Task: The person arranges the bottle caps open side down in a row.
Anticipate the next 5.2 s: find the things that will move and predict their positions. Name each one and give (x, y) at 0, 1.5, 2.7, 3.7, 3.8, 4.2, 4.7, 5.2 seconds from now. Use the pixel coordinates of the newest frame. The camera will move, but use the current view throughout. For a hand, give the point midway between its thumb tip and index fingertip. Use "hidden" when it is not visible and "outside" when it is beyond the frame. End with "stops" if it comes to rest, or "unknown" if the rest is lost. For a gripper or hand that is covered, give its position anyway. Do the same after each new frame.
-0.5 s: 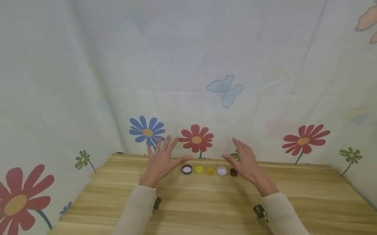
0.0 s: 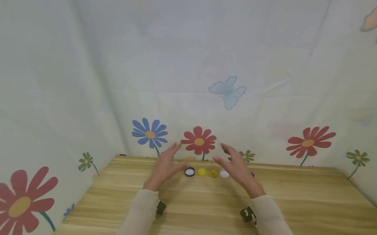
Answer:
left hand: (182, 153) (185, 158) (184, 163) (184, 169) stops
right hand: (214, 150) (196, 159) (191, 162) (188, 169) (188, 169) (188, 166) stops

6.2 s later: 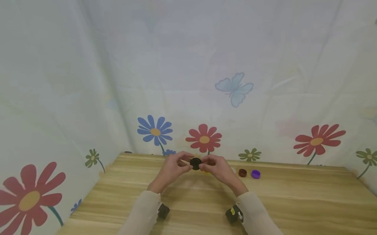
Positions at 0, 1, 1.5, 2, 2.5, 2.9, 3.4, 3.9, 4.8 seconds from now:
black bottle cap with white liner: (196, 164) (195, 169) (194, 176) (194, 181) (194, 183) stops
left hand: (190, 161) (191, 169) (191, 175) (189, 180) (189, 182) (189, 183) (191, 184) (190, 178) (196, 162)
right hand: (196, 163) (194, 168) (194, 176) (194, 180) (194, 182) (193, 183) (194, 183) (193, 183) (202, 164)

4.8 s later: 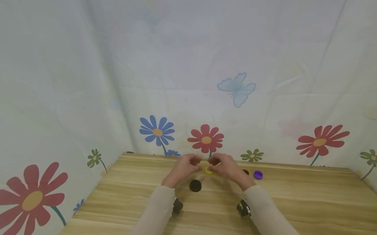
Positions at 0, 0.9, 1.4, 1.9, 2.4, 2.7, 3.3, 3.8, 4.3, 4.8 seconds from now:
left hand: (198, 162) (201, 161) (201, 166) (201, 166) (201, 165) (201, 164) (201, 165) (203, 164) (205, 167) (206, 171)
right hand: (204, 164) (207, 165) (206, 168) (205, 167) (204, 165) (204, 166) (204, 166) (206, 165) (208, 166) (207, 171)

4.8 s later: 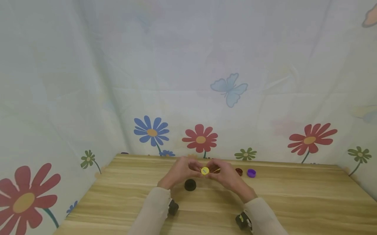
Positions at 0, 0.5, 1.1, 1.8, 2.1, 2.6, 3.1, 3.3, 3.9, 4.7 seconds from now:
lemon-yellow bottle cap: (205, 171) (204, 174) (205, 176) (204, 182) (204, 184) stops
left hand: (200, 170) (199, 173) (200, 176) (199, 182) (199, 183) (198, 185) (197, 185) (199, 183) (207, 167) (209, 165)
right hand: (201, 170) (202, 173) (202, 175) (202, 182) (202, 184) (202, 185) (202, 186) (203, 184) (210, 166) (214, 163)

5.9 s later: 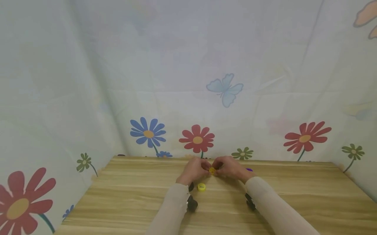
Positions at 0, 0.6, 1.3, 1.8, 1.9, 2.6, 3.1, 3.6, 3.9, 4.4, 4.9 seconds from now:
left hand: (207, 169) (206, 168) (207, 166) (207, 166) (208, 166) (210, 165) (211, 169) (210, 170) (210, 172) (210, 173) (209, 177)
right hand: (209, 169) (210, 167) (210, 166) (211, 166) (212, 166) (212, 166) (214, 166) (212, 169) (212, 171) (213, 173) (212, 177)

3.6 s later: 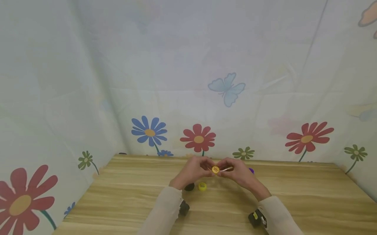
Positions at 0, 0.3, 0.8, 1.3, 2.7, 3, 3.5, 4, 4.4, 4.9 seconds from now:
orange-yellow bottle cap: (216, 170) (216, 171) (216, 173) (215, 177) (215, 187) stops
left hand: (211, 169) (211, 171) (211, 172) (210, 177) (208, 185) (209, 186) (211, 184) (212, 175) (215, 167) (215, 164)
right hand: (212, 169) (213, 170) (213, 172) (213, 176) (213, 185) (213, 185) (213, 185) (215, 176) (218, 166) (221, 163)

